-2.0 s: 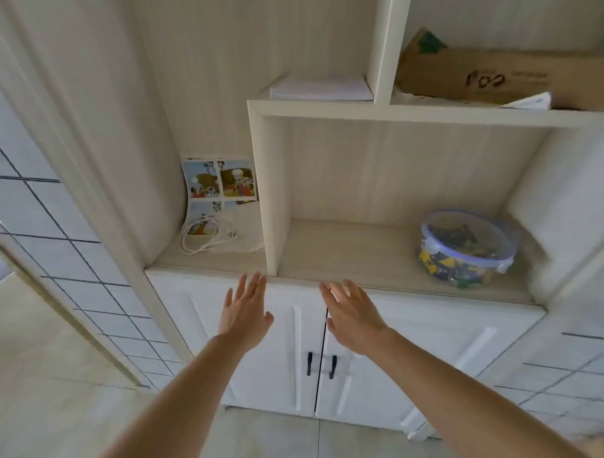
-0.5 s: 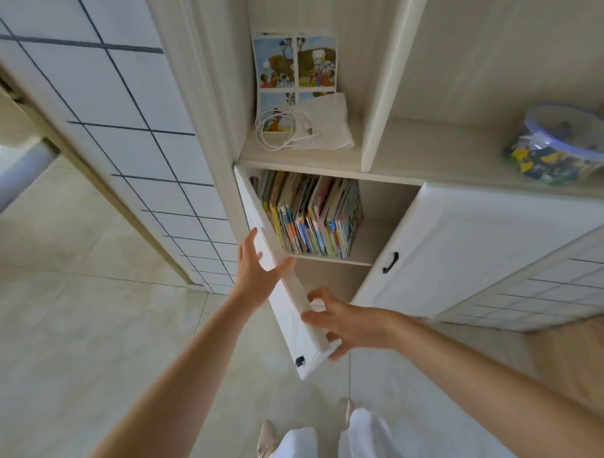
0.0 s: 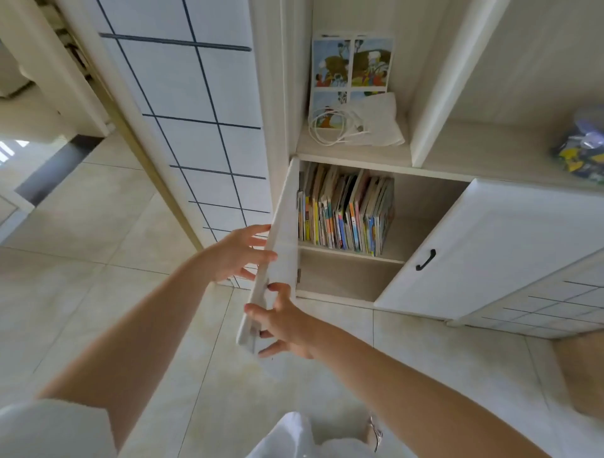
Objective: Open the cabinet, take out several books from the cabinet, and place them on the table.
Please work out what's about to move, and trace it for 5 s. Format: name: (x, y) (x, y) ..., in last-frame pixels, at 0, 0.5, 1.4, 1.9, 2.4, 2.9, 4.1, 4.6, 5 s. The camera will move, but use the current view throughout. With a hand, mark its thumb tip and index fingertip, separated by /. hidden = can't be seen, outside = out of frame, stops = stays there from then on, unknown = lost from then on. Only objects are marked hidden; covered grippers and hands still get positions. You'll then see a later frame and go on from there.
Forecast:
white cabinet door with black handle: (277, 274) (253, 282) (260, 253) stops
stack of books with blue "The Party" cover: (382, 215) (382, 215) (382, 215) (380, 209) (388, 209) (394, 211) (368, 262) (362, 262) (370, 272)
left hand: (277, 262)/(275, 230) (264, 218)/(242, 237) (379, 242)/(372, 233) (388, 234)/(370, 220) (394, 237)/(380, 223) (395, 235)/(380, 224) (358, 280)/(357, 267) (357, 283)/(350, 269) (353, 281)/(339, 271)
right hand: (242, 307)/(264, 286) (308, 284)/(307, 286) (382, 210)/(386, 215) (365, 210)/(373, 212) (381, 215)/(382, 218) (384, 208)/(395, 202) (389, 249)/(374, 230) (383, 249)/(376, 238) (384, 246)/(379, 241)

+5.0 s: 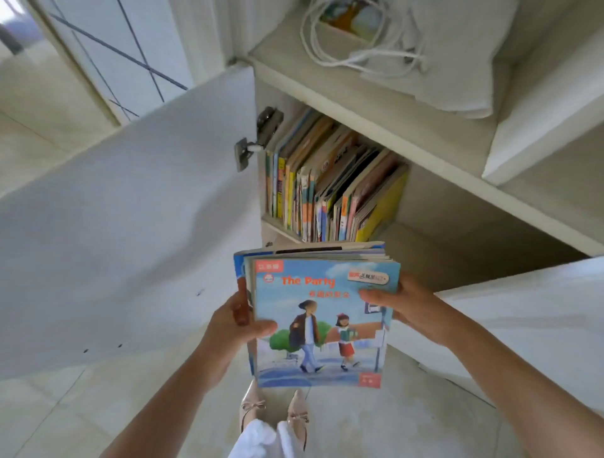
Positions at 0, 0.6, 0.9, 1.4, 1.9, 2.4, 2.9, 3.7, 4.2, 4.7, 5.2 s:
stack of books with blue "The Party" cover: (321, 319) outside outside hidden hidden hidden hidden hidden hidden hidden hidden
left hand: (281, 331)/(273, 297) outside unknown
right hand: (356, 297)/(355, 278) (274, 414)/(245, 373) outside unknown

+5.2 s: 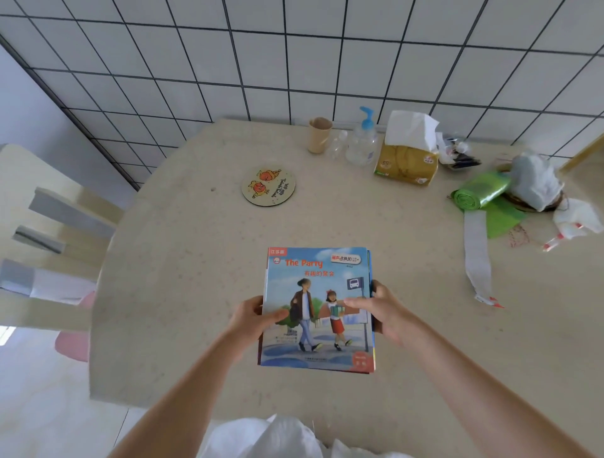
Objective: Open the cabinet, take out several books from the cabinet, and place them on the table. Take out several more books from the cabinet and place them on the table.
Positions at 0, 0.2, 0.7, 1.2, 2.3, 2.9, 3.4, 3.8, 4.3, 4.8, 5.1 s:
stack of books with blue "The Party" cover: (317, 309) (317, 306) (318, 308) (318, 305) (319, 295) (319, 295) hidden hidden hidden hidden hidden
left hand: (286, 314)/(282, 308) (291, 305)/(285, 304) (295, 302)/(286, 298) (279, 296)/(272, 283) (333, 395)/(347, 384) outside outside unknown
right hand: (342, 302)/(348, 289) (342, 302)/(352, 283) (342, 299)/(355, 282) (353, 305)/(361, 280) (377, 454)/(380, 427) outside unknown

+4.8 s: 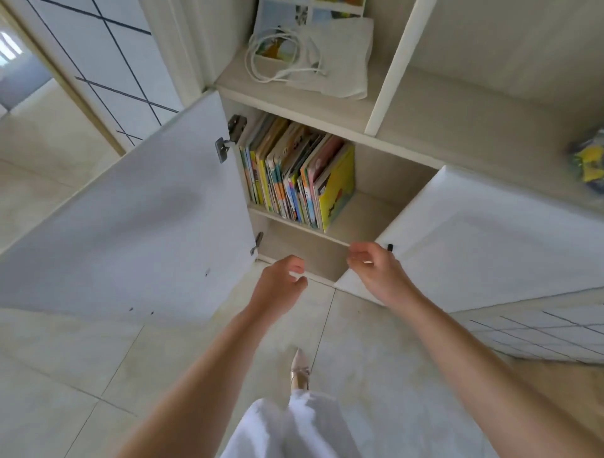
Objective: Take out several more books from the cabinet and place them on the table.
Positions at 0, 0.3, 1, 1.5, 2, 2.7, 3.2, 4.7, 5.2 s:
stack of books with yellow and red covers: (330, 183) (330, 183) (327, 173) (344, 181) (343, 191) (317, 222) (310, 230) (225, 372) outside
left hand: (303, 278)/(307, 266) (313, 230)/(310, 216) (315, 196)/(301, 172) (334, 207)/(323, 186) (329, 223)/(323, 205) (293, 246)/(291, 230) (283, 246)/(286, 230) (168, 418)/(129, 404) outside
right hand: (349, 258)/(348, 250) (332, 191)/(333, 194) (295, 157)/(322, 166) (319, 177)/(333, 172) (318, 193)/(327, 187) (334, 214)/(338, 191) (329, 226)/(325, 194) (208, 328)/(210, 324) outside

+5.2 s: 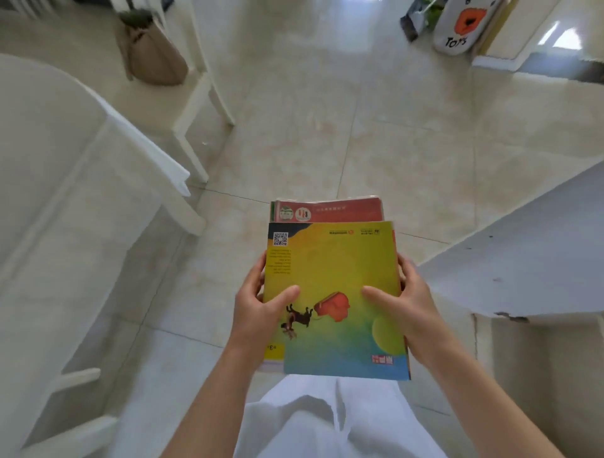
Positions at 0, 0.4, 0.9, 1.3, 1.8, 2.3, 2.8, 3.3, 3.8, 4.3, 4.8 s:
stack of books with yellow and red covers: (335, 291) (189, 296) (98, 245) (14, 270) outside outside outside outside outside outside outside
left hand: (298, 287)/(275, 250) (130, 315)/(92, 288) (43, 269)/outside outside outside outside outside outside outside outside outside
right hand: (360, 290)/(380, 253) (199, 278)/(203, 222) (97, 214)/(67, 168) outside outside outside outside outside outside outside outside

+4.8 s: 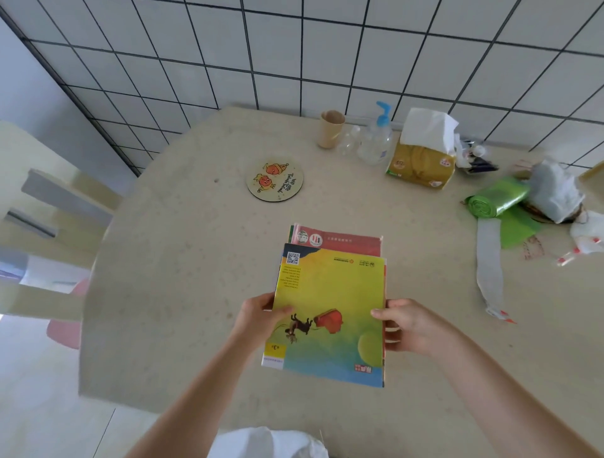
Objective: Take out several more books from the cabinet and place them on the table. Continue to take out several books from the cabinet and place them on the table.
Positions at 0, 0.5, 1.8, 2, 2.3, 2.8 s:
left hand: (291, 311)/(292, 300) (287, 298)/(291, 297) (289, 317)/(285, 285) (290, 334)/(275, 300) (324, 358)/(327, 326) (352, 424)/(368, 407)
right hand: (371, 318)/(368, 316) (363, 310)/(357, 304) (391, 322)/(381, 306) (394, 345)/(386, 325) (408, 379)/(397, 353) outside/(409, 452)

